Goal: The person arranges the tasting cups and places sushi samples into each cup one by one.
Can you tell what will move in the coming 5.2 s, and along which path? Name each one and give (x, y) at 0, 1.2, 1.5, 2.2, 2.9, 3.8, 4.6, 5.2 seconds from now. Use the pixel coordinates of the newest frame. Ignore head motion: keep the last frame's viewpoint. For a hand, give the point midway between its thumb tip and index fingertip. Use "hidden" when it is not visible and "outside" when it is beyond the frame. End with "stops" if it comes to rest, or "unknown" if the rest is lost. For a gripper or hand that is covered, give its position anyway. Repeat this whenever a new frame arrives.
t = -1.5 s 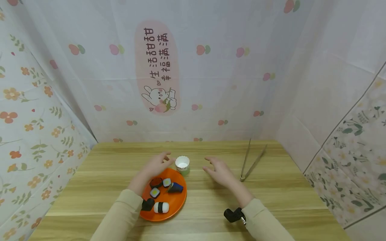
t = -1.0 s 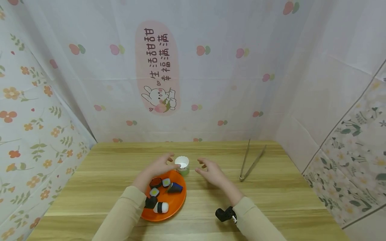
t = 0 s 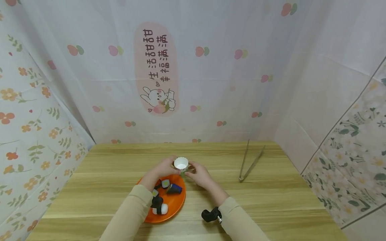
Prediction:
stack of paper cups: (181, 166) (183, 166) (184, 166) (186, 168) (188, 170) (190, 175) stops
left hand: (183, 167) (184, 167) (186, 167) (188, 169) (191, 171) (193, 176) stops
right hand: (187, 168) (188, 168) (189, 168) (191, 169) (192, 172) (195, 177) (194, 176) (195, 182)

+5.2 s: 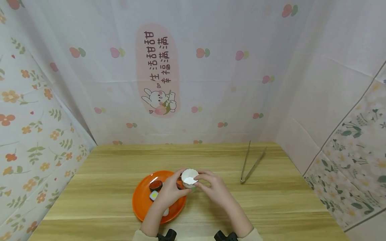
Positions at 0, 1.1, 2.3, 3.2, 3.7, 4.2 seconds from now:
pink patterned paper cup: (190, 177) (191, 178) (200, 165) (202, 169) (200, 173) (200, 174)
right hand: (196, 184) (198, 184) (206, 171) (207, 174) (205, 176) (205, 178)

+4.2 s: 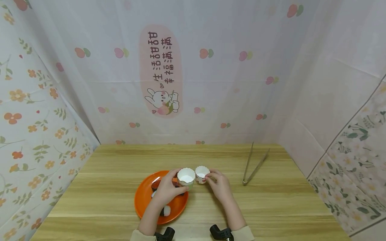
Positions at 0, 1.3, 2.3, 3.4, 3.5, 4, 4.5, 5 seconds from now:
right hand: (207, 178) (209, 176) (201, 175) (195, 187) (195, 187) (196, 187) stops

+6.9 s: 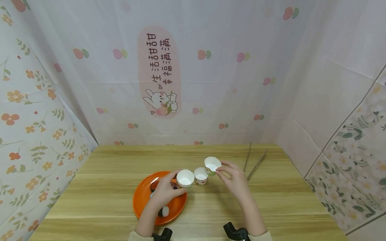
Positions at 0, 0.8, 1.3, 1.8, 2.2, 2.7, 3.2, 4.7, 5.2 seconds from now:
green paper cup: (212, 166) (219, 169) (220, 172) (220, 175) stops
right hand: (218, 173) (224, 175) (225, 178) (225, 180) (225, 180) (225, 179) (226, 172) (196, 188) (196, 190)

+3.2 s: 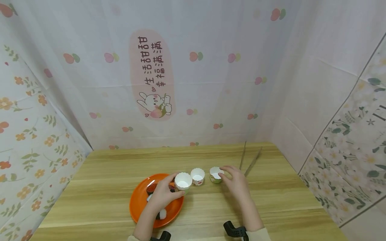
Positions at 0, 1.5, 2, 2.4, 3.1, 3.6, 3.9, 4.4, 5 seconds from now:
pink patterned paper cup: hidden (185, 182) (186, 182) (186, 182) (186, 182) (188, 180) (189, 178) (196, 177) (199, 179)
right hand: (221, 172) (192, 189) (192, 191) (193, 191) (193, 191) (195, 188) (196, 187) (202, 185) (206, 188)

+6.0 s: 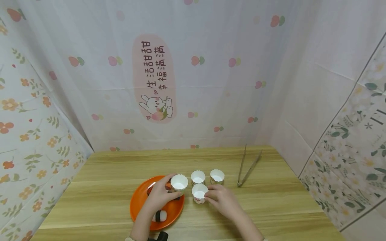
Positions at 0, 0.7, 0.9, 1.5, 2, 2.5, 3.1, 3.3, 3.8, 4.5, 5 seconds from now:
stack of paper cups: (179, 184) (179, 184) (180, 184) (182, 185) (182, 185) (183, 186) (185, 187) (185, 187) stops
left hand: (182, 184) (182, 184) (183, 185) (184, 185) (185, 186) (186, 186) (186, 187) (187, 187) stops
right hand: (207, 199) (206, 201) (206, 201) (206, 200) (206, 195) (202, 192) (197, 189) (195, 188) (194, 193) stops

